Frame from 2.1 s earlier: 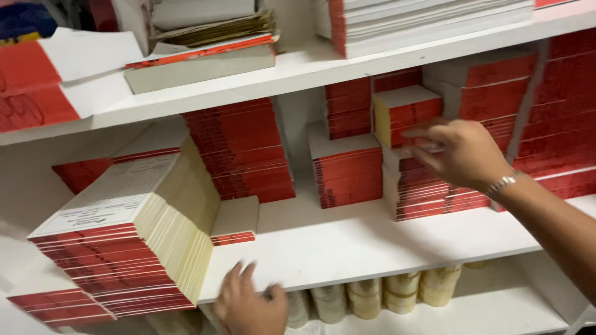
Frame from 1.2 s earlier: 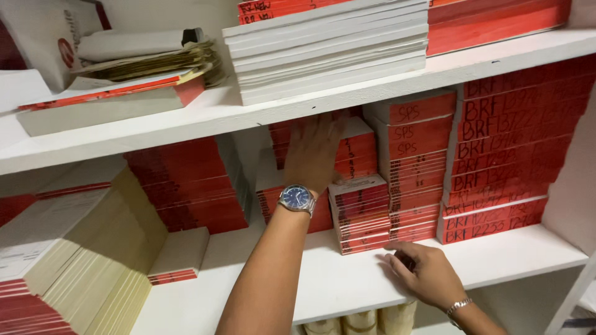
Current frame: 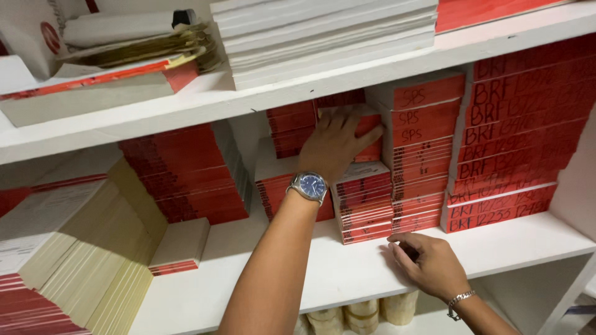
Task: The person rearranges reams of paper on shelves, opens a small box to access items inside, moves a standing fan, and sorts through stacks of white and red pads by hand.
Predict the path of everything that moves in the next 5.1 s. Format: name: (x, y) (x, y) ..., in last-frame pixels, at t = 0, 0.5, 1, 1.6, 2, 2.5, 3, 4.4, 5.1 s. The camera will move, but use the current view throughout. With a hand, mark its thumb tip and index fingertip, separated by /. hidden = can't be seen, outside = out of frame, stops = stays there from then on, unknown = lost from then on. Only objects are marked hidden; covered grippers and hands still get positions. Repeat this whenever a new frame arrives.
small white pad with red spine: (359, 114) (311, 140) (272, 252) (278, 261) (290, 257) (288, 261) (197, 300) (155, 303) (150, 319)
left hand: (347, 145)/(382, 131) (296, 188)/(354, 159) (286, 288)/(310, 267) (282, 288)/(251, 254) (291, 285)/(268, 265) (283, 294)/(258, 260) (191, 324)/(178, 308) (193, 314)/(165, 315) (268, 279)/(275, 291)
right hand: (396, 254)/(392, 248) (396, 257)/(392, 250) (315, 250)/(311, 241) (312, 265)/(307, 250) (321, 261)/(313, 245) (323, 272)/(324, 239) (308, 272)/(307, 243) (312, 276)/(312, 236) (308, 287)/(306, 257)

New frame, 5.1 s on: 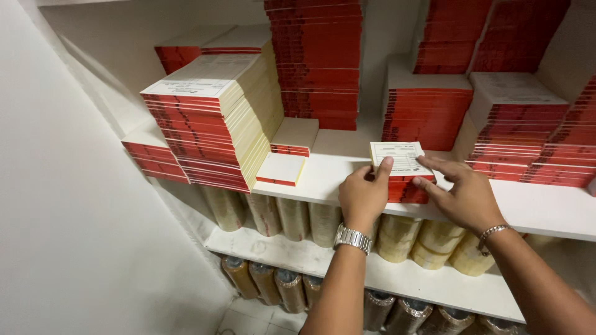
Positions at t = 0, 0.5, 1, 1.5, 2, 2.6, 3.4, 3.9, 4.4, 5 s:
small printed pad with red spine: (400, 159) (376, 160) (288, 161) (279, 163) (280, 160) (281, 160) (281, 160) hidden hidden hidden
small white pad with red spine: hidden (400, 157) (400, 157) (400, 157) (400, 157) (400, 157) (382, 161) (292, 151) (279, 157) (279, 155)
left hand: (389, 164)/(383, 182) (377, 176)/(375, 177) (289, 174)/(291, 173) (289, 186)/(269, 186) (297, 186)/(283, 174) (353, 183)/(342, 181) (365, 182)/(358, 180) (283, 169)/(270, 174) (293, 183)/(259, 182) (293, 181)/(270, 167)
right hand: (418, 186)/(420, 163) (392, 193)/(396, 169) (410, 180)/(407, 160) (411, 179)/(406, 163) (410, 179)/(405, 163) (407, 188)/(423, 161) (397, 203)/(399, 178) (400, 195)/(400, 175) stops

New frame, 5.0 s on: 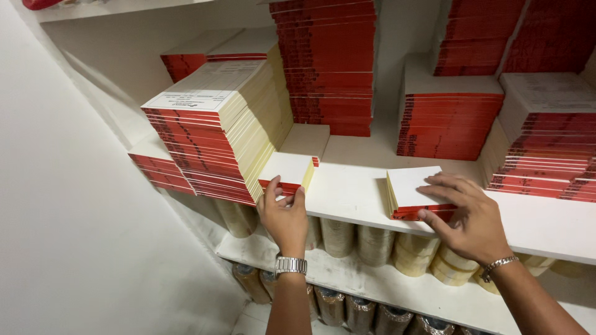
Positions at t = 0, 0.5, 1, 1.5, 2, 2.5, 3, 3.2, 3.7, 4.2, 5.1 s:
small white pad with red spine: (416, 187) (416, 187) (417, 191) (399, 189) (325, 175) (286, 175) (286, 170) stops
small white pad with red spine: hidden hidden hidden (429, 200) (429, 200) (429, 200) (429, 200) (429, 200) (429, 200) (425, 202) (407, 188)
left hand: (302, 195)/(278, 181) (365, 216)/(350, 202) (390, 207)/(379, 200) (385, 197)/(387, 206) (313, 188)/(298, 188) (310, 196)/(265, 183) (308, 189)/(285, 180) (308, 188)/(286, 178) (315, 190)/(283, 177) (405, 209)/(390, 209) (410, 204)/(395, 177)
right hand: (421, 217)/(421, 197) (423, 216)/(426, 195) (445, 198)/(442, 187) (432, 214)/(426, 204) (432, 211)/(426, 204) (433, 210)/(426, 203) (435, 210)/(427, 205) (435, 211)/(427, 205) (428, 226)/(425, 200) (446, 226)/(432, 188) (448, 235)/(412, 205)

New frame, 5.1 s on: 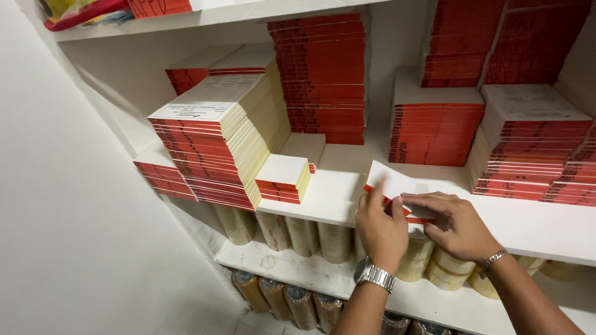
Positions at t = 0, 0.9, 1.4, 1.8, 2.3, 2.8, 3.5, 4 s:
small white pad with red spine: (389, 185) (285, 167) (281, 166) stops
small white pad with red spine: (420, 209) (420, 209) (420, 209) (420, 209) (403, 200) (381, 190) (338, 149) (272, 160)
left hand: (397, 204)/(383, 179) (306, 183)/(287, 178) (299, 184)/(283, 179) (300, 195)/(279, 177) (333, 226)/(321, 217) (330, 236)/(327, 219) (329, 237)/(329, 219) (327, 240)/(326, 221)
right hand: (434, 233)/(400, 205) (424, 225)/(402, 208) (424, 225)/(404, 210) (415, 228)/(409, 201) (402, 232)/(402, 184) (388, 217)/(398, 194) (356, 160)/(374, 162) (280, 186)/(283, 164)

